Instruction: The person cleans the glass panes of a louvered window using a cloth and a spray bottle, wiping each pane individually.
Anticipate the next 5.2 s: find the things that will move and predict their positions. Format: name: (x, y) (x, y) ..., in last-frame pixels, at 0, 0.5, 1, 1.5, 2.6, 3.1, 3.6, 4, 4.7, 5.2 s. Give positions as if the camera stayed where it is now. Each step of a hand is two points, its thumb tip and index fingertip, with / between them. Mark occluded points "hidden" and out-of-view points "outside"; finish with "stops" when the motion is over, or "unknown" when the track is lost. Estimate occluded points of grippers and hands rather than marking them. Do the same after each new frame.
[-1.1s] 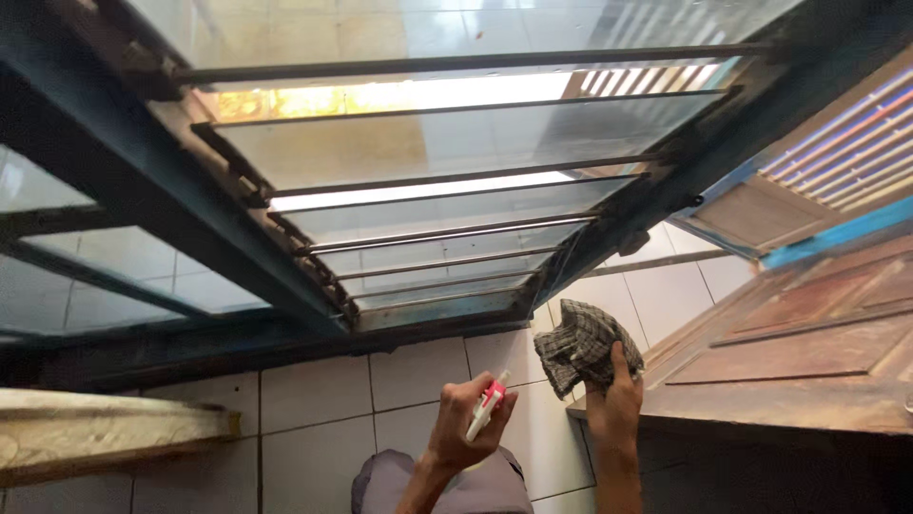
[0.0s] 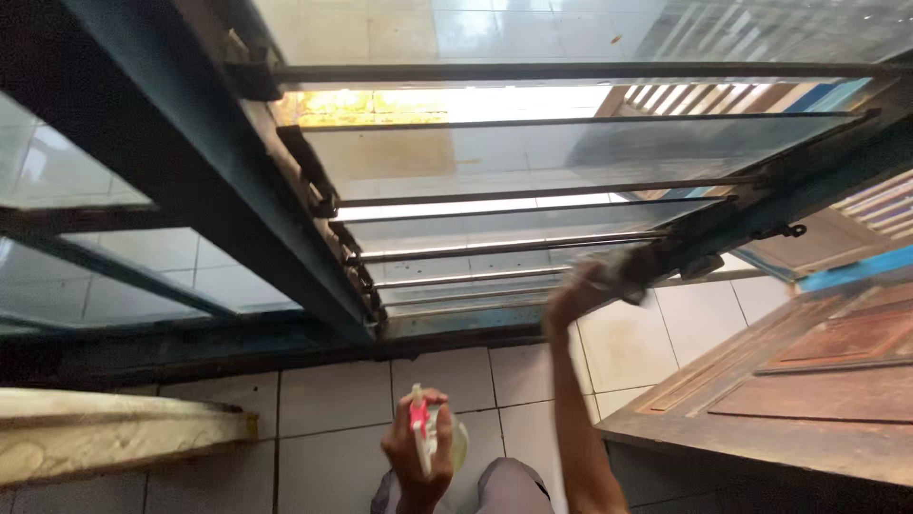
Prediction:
dark checked cleaning cloth: (616, 274) (439, 294) (574, 267) (416, 292) (517, 285) (465, 306) (608, 296) (471, 293) (564, 283) (542, 290)
clear spray bottle with red and white trigger head: (432, 438) (399, 427) (412, 423) (388, 427) (392, 421) (417, 422) (421, 405) (420, 403) (417, 404) (410, 405)
left hand: (438, 408)/(434, 400) (404, 401)/(400, 394) (416, 398)/(411, 389) (391, 403)/(386, 392) (396, 402)/(391, 393) (418, 400)/(416, 388) (421, 385)/(417, 376) (419, 384)/(416, 376) (416, 385)/(412, 375) (409, 389)/(406, 377)
right hand: (579, 267)/(599, 262) (428, 291)/(442, 278) (508, 265)/(529, 254) (388, 311)/(387, 288) (550, 279)/(529, 276) (481, 308)/(470, 299) (567, 307)/(579, 292) (428, 309)/(446, 288) (524, 276)/(546, 267) (524, 270)/(525, 267)

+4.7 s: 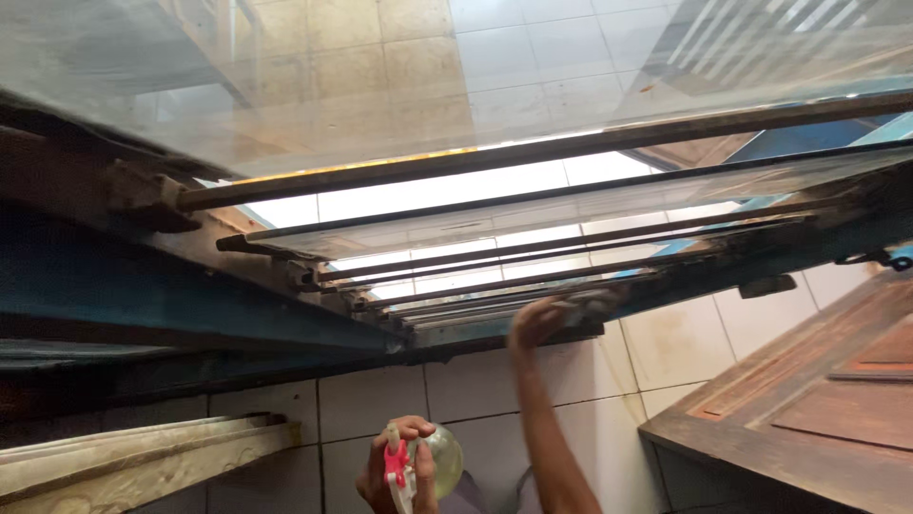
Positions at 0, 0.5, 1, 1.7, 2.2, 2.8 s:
dark checked cleaning cloth: (588, 306) (564, 312) (470, 316) (440, 337) (597, 312) (596, 306)
clear spray bottle with red and white trigger head: (417, 465) (408, 468) (393, 482) (390, 484) (482, 396) (499, 404)
left hand: (416, 443)/(412, 433) (408, 449)/(404, 437) (394, 460)/(390, 449) (393, 462)/(385, 448) (484, 378)/(489, 371) (509, 390)/(508, 386)
right hand: (545, 296)/(568, 288) (544, 291)/(546, 285) (474, 308)/(474, 306) (459, 341)/(452, 335) (607, 318)/(597, 309) (588, 300)/(574, 308)

